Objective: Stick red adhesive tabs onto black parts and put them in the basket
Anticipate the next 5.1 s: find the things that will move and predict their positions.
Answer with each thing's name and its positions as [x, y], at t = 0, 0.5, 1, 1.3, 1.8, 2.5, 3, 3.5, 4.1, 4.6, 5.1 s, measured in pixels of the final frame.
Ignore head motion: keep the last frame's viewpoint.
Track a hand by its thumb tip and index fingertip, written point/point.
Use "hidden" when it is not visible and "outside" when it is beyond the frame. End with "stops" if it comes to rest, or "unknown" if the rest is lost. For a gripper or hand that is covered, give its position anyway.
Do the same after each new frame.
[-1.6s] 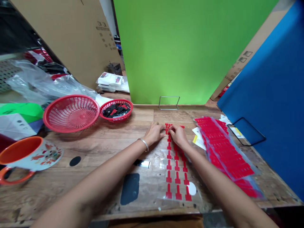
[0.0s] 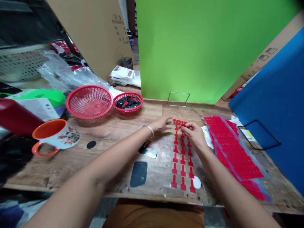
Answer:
glossy black rectangular part: [144, 147] [146, 144] [139, 141] [143, 140] [175, 164] [175, 164] [175, 165] [175, 165] [175, 166] [176, 167] [177, 168]
red T-shaped adhesive tab: [179, 127] [177, 159] [180, 162] [183, 161] [180, 166] [179, 166] [178, 167] [178, 167] [176, 166] [178, 164] [179, 165]
left hand: [173, 130]/[172, 122] [146, 147]/[143, 144] [138, 141]/[138, 142] [147, 143]/[145, 144] [178, 172]/[179, 166] [178, 173]/[180, 166] [178, 174]/[180, 166] [178, 174]/[180, 166] [180, 170]/[180, 166] stops
right hand: [182, 127]/[186, 127] [180, 157]/[185, 158] [182, 163]/[187, 162] [184, 162]/[189, 162] [179, 166]/[184, 165] [178, 167]/[181, 167] [178, 166]/[182, 166] [177, 167]/[181, 166] [177, 166]/[180, 166] [183, 164]/[183, 165] [181, 163]/[183, 165]

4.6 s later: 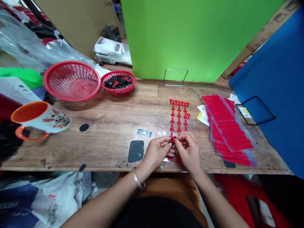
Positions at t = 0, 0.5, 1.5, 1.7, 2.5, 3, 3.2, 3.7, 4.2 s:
left hand: [177, 145]/[176, 140] [177, 145]/[177, 141] [178, 147]/[179, 146] [170, 140]/[171, 139] [140, 121]/[140, 121] [164, 114]/[164, 112] [167, 105]/[168, 106] [169, 107]/[169, 100] [169, 107]/[168, 100]
right hand: [178, 140]/[177, 141] [176, 139]/[178, 141] [180, 134]/[177, 143] [182, 133]/[175, 141] [174, 138]/[172, 147] [185, 106]/[184, 108] [181, 103]/[178, 104] [173, 100]/[172, 100] [171, 100]/[171, 100]

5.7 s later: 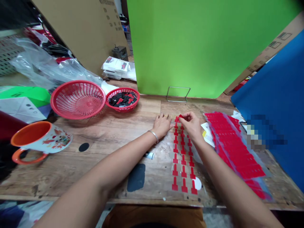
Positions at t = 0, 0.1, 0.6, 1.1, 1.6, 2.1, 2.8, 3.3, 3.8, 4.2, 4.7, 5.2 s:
glossy black rectangular part: [148, 155] [148, 155] [148, 154] [150, 158] [141, 142] [135, 147] [172, 166] [171, 168] [166, 169] [164, 171] [169, 171] [170, 170]
red T-shaped adhesive tab: [177, 119] [180, 126] [187, 158] [188, 166] [190, 165] [191, 165] [177, 171] [175, 170] [187, 167] [183, 170] [174, 171] [174, 171]
left hand: [174, 126]/[172, 119] [175, 126]/[172, 118] [146, 153]/[147, 151] [147, 156]/[148, 154] [138, 145]/[146, 138] [133, 147]/[134, 142] [176, 175]/[173, 165] [175, 176]/[174, 166] [165, 165]/[167, 165] [168, 172]/[168, 169] [175, 178]/[176, 172] [176, 179]/[177, 171]
right hand: [180, 118]/[183, 117] [180, 125]/[184, 123] [185, 158]/[191, 158] [186, 166]/[192, 166] [189, 166]/[194, 166] [189, 165]/[195, 165] [177, 171]/[182, 171] [174, 170]/[179, 170] [186, 168]/[191, 166] [182, 171]/[188, 169] [173, 173]/[178, 171] [173, 171]/[178, 170]

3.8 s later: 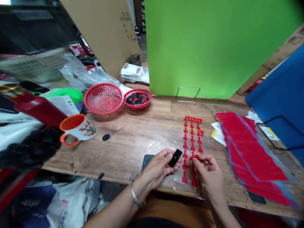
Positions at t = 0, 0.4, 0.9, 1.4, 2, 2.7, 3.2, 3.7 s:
glossy black rectangular part: [175, 158] [173, 160] [179, 161] [179, 161] [180, 161] stops
red T-shaped adhesive tab: [195, 158] [192, 160] [183, 160] stops
left hand: [174, 154]/[177, 155] [178, 162]/[178, 160] [184, 167]/[185, 163] [185, 168]/[186, 163] [185, 167]/[186, 163] [185, 164]/[185, 164] stops
right hand: [194, 159]/[200, 159] [190, 161]/[197, 161] [182, 162]/[187, 162] [182, 161]/[186, 161] [182, 161]/[186, 161] [187, 162]/[185, 163] [183, 158]/[186, 160] [183, 157]/[189, 156]

